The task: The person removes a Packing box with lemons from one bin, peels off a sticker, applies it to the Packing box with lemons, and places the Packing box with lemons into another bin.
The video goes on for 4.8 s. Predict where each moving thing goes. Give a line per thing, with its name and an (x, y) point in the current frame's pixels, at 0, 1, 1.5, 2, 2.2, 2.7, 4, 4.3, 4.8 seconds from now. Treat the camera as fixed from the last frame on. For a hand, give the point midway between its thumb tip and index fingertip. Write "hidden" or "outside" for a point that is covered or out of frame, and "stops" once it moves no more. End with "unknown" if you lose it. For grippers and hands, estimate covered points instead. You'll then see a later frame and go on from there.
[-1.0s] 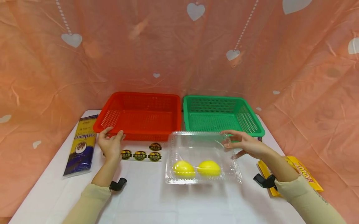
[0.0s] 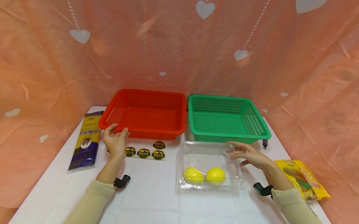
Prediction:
white sheet of fruit stickers: (139, 149) (139, 149) (137, 149) (140, 138) (140, 137) (151, 149) (154, 172) (160, 178) (164, 187)
round black and yellow fruit sticker: (159, 145) (159, 145) (160, 146) (172, 134) (173, 133) (183, 148) (176, 152) (172, 148) (173, 149)
right hand: (227, 148) (230, 147) (234, 145) (221, 137) (194, 141) (180, 149) (173, 152) (169, 153) (172, 153)

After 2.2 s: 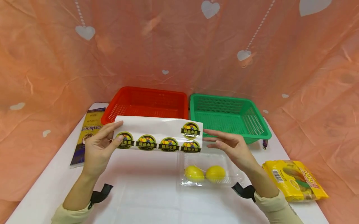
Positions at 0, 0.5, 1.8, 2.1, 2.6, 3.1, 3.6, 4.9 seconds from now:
white sheet of fruit stickers: (158, 134) (169, 146) (172, 169) (179, 174) (183, 184) (185, 185) (151, 164) (141, 165)
round black and yellow fruit sticker: (191, 130) (200, 144) (192, 148) (189, 144) (190, 145) (197, 146) (202, 141) (205, 143)
left hand: (120, 131) (131, 138) (184, 155) (184, 154) (186, 156) (185, 159) (154, 145) (166, 145)
right hand: (212, 138) (198, 146) (191, 149) (187, 151) (191, 151) (200, 146) (208, 140) (211, 143)

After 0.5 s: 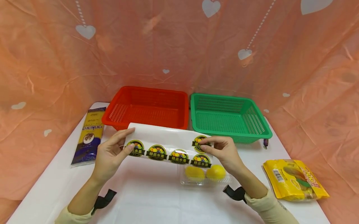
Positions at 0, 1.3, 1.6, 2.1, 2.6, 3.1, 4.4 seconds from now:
white sheet of fruit stickers: (169, 145) (173, 168) (179, 174) (184, 183) (186, 184) (151, 163) (142, 164)
round black and yellow fruit sticker: (200, 144) (193, 147) (189, 143) (190, 145) (198, 145) (203, 140) (206, 142)
left hand: (131, 137) (184, 154) (185, 153) (186, 156) (186, 158) (155, 144) (167, 144)
right hand: (198, 146) (192, 149) (188, 150) (191, 151) (201, 146) (208, 139) (212, 142)

